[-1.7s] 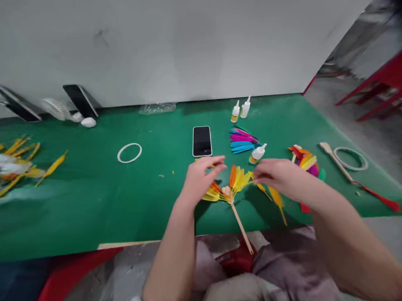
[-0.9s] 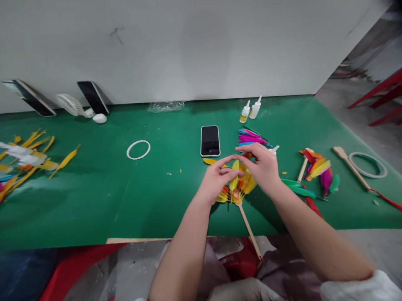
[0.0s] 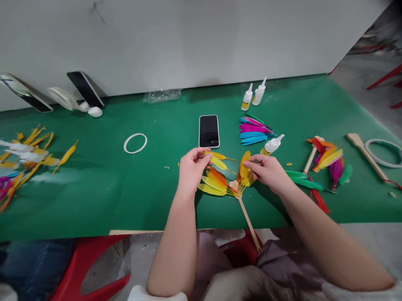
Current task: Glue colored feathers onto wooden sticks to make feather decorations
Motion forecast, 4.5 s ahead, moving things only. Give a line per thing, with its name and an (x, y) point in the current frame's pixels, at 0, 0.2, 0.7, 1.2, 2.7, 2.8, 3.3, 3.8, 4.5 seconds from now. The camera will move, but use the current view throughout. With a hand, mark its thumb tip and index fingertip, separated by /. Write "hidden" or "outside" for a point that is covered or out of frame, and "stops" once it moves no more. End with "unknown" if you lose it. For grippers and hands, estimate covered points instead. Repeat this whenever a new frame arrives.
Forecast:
golden yellow feather: (245, 166) (242, 166) (241, 167) (240, 168) (238, 170) (238, 169) (262, 155) (275, 173) (271, 176)
lemon yellow feather: (218, 163) (219, 167) (222, 173) stops
left hand: (212, 154)/(211, 150) (216, 159)/(215, 155) (221, 164)/(221, 160) (221, 167)/(223, 162) (220, 168)/(221, 158) (220, 168)/(221, 158) (215, 159)/(219, 156) (207, 156)/(209, 151) (208, 156)/(210, 151)
right hand: (243, 161)/(246, 165) (240, 163)/(244, 167) (238, 164)/(243, 169) (238, 166)/(242, 170) (236, 168)/(240, 171) (236, 168)/(239, 170) (244, 163)/(243, 161) (286, 181)/(290, 179) (277, 185)/(274, 177)

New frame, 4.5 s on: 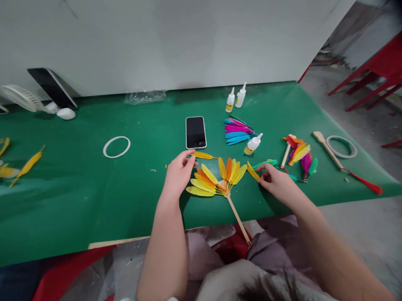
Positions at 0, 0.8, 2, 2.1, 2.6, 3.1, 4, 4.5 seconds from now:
golden yellow feather: (254, 171) (218, 162) (195, 159) (193, 157) (179, 154) (178, 153) (184, 155) (195, 162)
narrow golden yellow feather: (252, 175) (220, 166) (233, 153) (228, 158) (210, 159) (206, 166) (208, 167) (210, 168)
left hand: (195, 156)/(197, 151) (219, 167)/(218, 167) (192, 155)/(180, 140) (190, 154)/(177, 139) (178, 150)/(161, 138) (177, 150)/(160, 138) (181, 152)/(167, 138) (192, 158)/(182, 141)
right hand: (259, 180)/(257, 172) (223, 175)/(222, 173) (227, 157)/(220, 157) (224, 161)/(222, 169) (214, 166)/(215, 168) (212, 173)/(212, 172) (215, 174)/(205, 162) (215, 174)/(207, 165)

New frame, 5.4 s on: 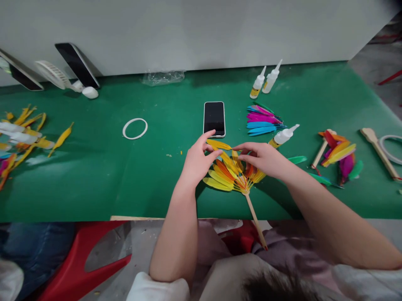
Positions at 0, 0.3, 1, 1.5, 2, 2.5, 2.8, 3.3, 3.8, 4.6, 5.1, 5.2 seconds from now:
long golden yellow feather: (220, 145) (220, 145) (220, 145) (220, 145) (220, 145) (221, 136) (248, 148) (272, 147) (303, 167) (307, 173) stops
golden yellow feather: (225, 158) (227, 155) hidden hidden hidden hidden hidden hidden hidden hidden (232, 151) (232, 141)
narrow golden yellow feather: (236, 158) (235, 156) (237, 156) (235, 156) (235, 157) (235, 157) (235, 157) (235, 157) (235, 157) (238, 160) (234, 154) (237, 142)
left hand: (220, 151)/(216, 131) (231, 156)/(229, 132) (229, 152)/(224, 137) (228, 157)/(228, 141) (214, 142)/(210, 131) (210, 136)/(207, 134) (229, 145)/(225, 139) (229, 145)/(224, 137) (234, 156)/(226, 144) (235, 157)/(235, 141) (232, 155)/(232, 143) (231, 154)/(228, 137)
right hand: (238, 157)/(232, 152) (232, 164)/(226, 152) (238, 164)/(234, 150) (240, 164)/(235, 149) (248, 165)/(243, 159) (261, 167)/(251, 162) (272, 160)/(270, 142) (278, 157)/(270, 160) (297, 159)/(298, 157) (240, 173)/(248, 173) (242, 164)/(244, 168) (244, 157)/(245, 160)

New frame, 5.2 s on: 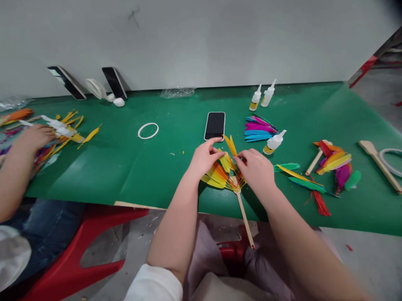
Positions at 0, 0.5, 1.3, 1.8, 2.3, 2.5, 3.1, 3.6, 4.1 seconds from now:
white glue bottle with yellow label: (274, 143) (274, 143) (274, 143) (279, 136) (316, 145) (318, 145) (309, 149) (314, 154) (323, 150)
golden yellow feather: (229, 145) (221, 156) (217, 155) stops
lemon yellow feather: (225, 161) (225, 146) (195, 138) (231, 178) (255, 174) (260, 175) (260, 175) (266, 182) (268, 182)
left hand: (225, 154)/(223, 139) (223, 140)/(211, 124) (212, 139)/(210, 141) (235, 166)/(245, 160) (253, 179)/(262, 179) (256, 182)/(266, 181) (257, 182)/(266, 181) (264, 188)/(269, 187) (265, 190)/(271, 188)
right hand: (236, 157)/(238, 161) (235, 159)/(235, 164) (267, 146)/(278, 138) (274, 139)/(272, 136) (327, 138)/(308, 134) (334, 135)/(308, 137) (307, 144)/(299, 143) (316, 141)/(303, 147) (352, 135)/(310, 143)

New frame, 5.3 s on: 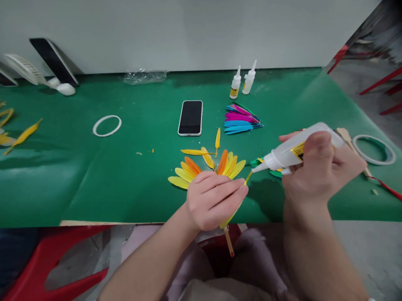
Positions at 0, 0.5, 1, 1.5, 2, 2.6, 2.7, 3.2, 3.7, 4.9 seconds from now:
white glue bottle with yellow label: (298, 149) (300, 146) (301, 144) (290, 144) (289, 144) (299, 147) (295, 150) (306, 142) (301, 142) (306, 117)
lemon yellow feather: (246, 182) (246, 181) (246, 181) (247, 181) (246, 182) (245, 180) (245, 180) (246, 180) (245, 180) (181, 150)
left hand: (243, 193)/(247, 192) (242, 194)/(247, 192) (241, 193)/(247, 192) (243, 193)/(248, 192) (240, 193)/(247, 192) (240, 191)/(247, 190) (240, 190)/(247, 189) (241, 189)/(248, 190) (238, 192)/(246, 191) (189, 148)/(192, 148)
right hand: (322, 130)/(287, 140) (330, 126)/(289, 140) (334, 119)/(290, 137) (314, 121)/(279, 137) (312, 123)/(276, 137) (315, 134)/(283, 142) (304, 136)/(281, 140) (298, 132)/(289, 142) (309, 122)/(290, 136) (299, 124)/(295, 120)

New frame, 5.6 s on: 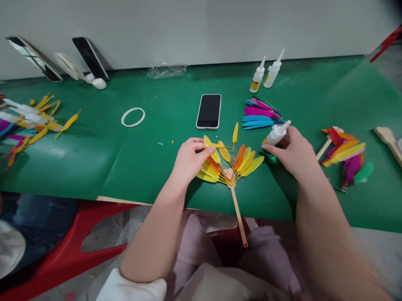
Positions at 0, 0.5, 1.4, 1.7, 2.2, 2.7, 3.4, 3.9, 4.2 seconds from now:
lemon yellow feather: (212, 150) (216, 155) (221, 159) (223, 158) (222, 158) (223, 159) (220, 163) (217, 162) (217, 162)
left hand: (215, 147)/(214, 151) (217, 151)/(217, 156) (223, 155)/(221, 162) (225, 157)/(222, 164) (224, 156)/(221, 163) (225, 156)/(221, 162) (219, 155)/(212, 160) unknown
right hand: (262, 147)/(276, 127) (330, 143)/(323, 117) (235, 200)/(242, 198) (233, 200)/(245, 198) (234, 198)/(245, 197) (234, 198)/(230, 182) stops

